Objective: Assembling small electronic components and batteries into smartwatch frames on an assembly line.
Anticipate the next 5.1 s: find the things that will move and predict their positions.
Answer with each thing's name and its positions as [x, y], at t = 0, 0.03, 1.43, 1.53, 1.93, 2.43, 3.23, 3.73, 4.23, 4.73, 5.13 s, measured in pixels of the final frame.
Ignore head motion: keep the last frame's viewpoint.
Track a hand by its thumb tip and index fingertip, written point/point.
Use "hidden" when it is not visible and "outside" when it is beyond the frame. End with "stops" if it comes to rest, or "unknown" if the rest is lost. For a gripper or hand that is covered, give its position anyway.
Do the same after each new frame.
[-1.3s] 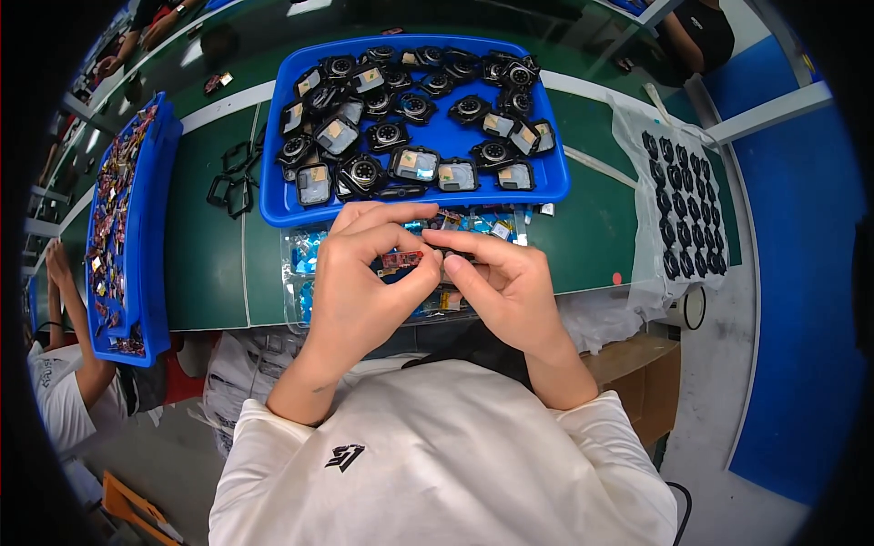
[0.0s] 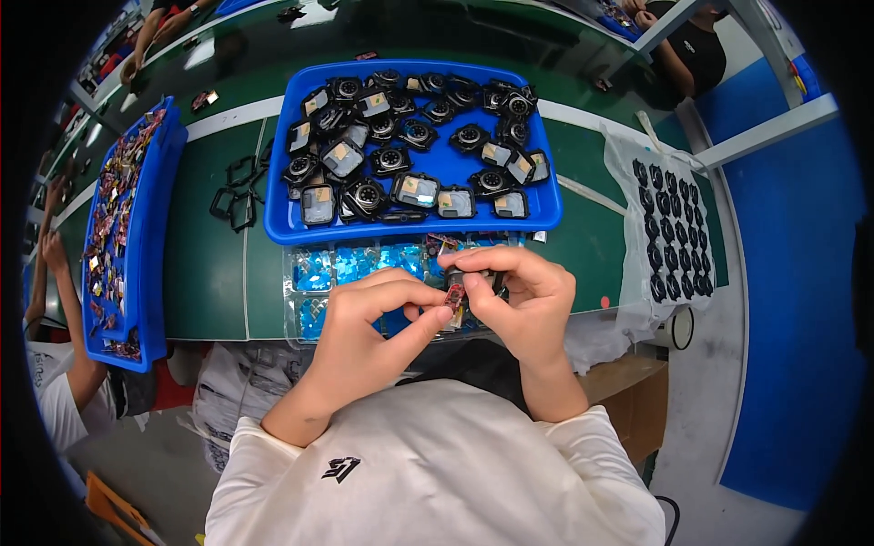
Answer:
smartwatch case with red circuit board: [462, 288] [461, 289] [466, 53] [470, 56] [428, 44] stops
bunch of red circuit boards with batteries: [137, 145] [137, 145] [137, 145] [137, 145] [137, 145] [141, 164] [128, 180] [88, 146] [458, 243] [469, 259] [428, 249]
left hand: [444, 315]/[442, 304] [443, 316]/[441, 305] [358, 290]/[356, 289] [323, 279]/[334, 274] [145, 203]/[129, 184] [153, 147]/[142, 141] [133, 195]/[128, 173] [94, 142]/[98, 123] [465, 275]/[480, 238] [443, 278]/[483, 245] [370, 268]/[392, 218]
right hand: [468, 273]/[459, 258] [467, 274]/[457, 260] [474, 53]/[478, 50] [480, 57]/[485, 55] [538, 85]/[534, 81] [536, 114]/[533, 110] [534, 116]/[532, 109] [463, 200]/[461, 170] [411, 375]/[373, 364] [414, 327]/[398, 316] [402, 323]/[378, 305]

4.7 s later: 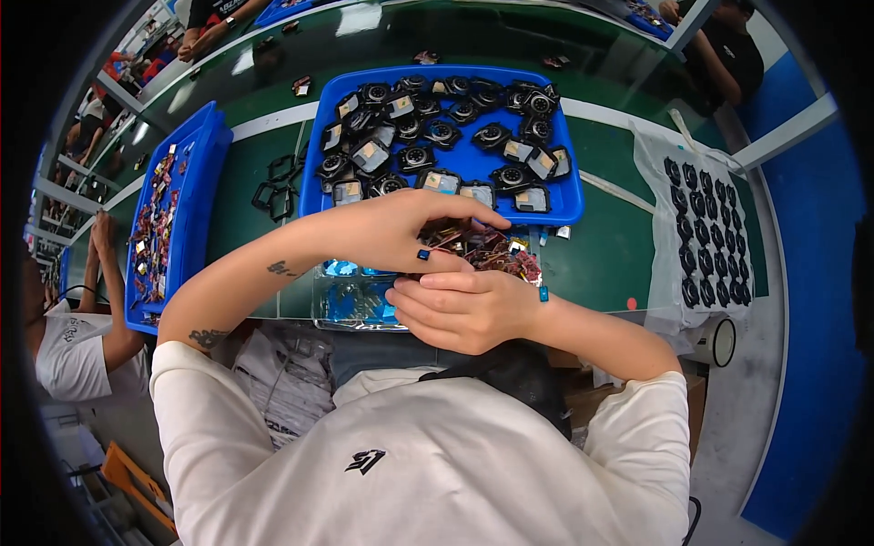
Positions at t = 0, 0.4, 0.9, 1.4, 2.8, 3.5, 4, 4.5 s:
bunch of red circuit boards with batteries: [481, 250] [440, 238] [412, 255] stops
bunch of red circuit boards with batteries: [157, 212] [157, 212] [157, 212] [152, 235] [162, 159] [350, 262] [328, 280] [328, 280]
left hand: [456, 268]/[497, 237] [385, 254]/[408, 209] [140, 237]/[130, 236] [167, 219]/[162, 192] [176, 148]/[168, 134] [379, 296]/[387, 247] [338, 283]/[386, 233] [238, 198]/[243, 189]
right hand: [429, 316]/[414, 304] [420, 312]/[397, 292] [426, 319]/[404, 276] [433, 311]/[406, 277] [438, 277]/[424, 230] [395, 305]/[377, 270] [390, 301]/[373, 252] [438, 244]/[429, 220]

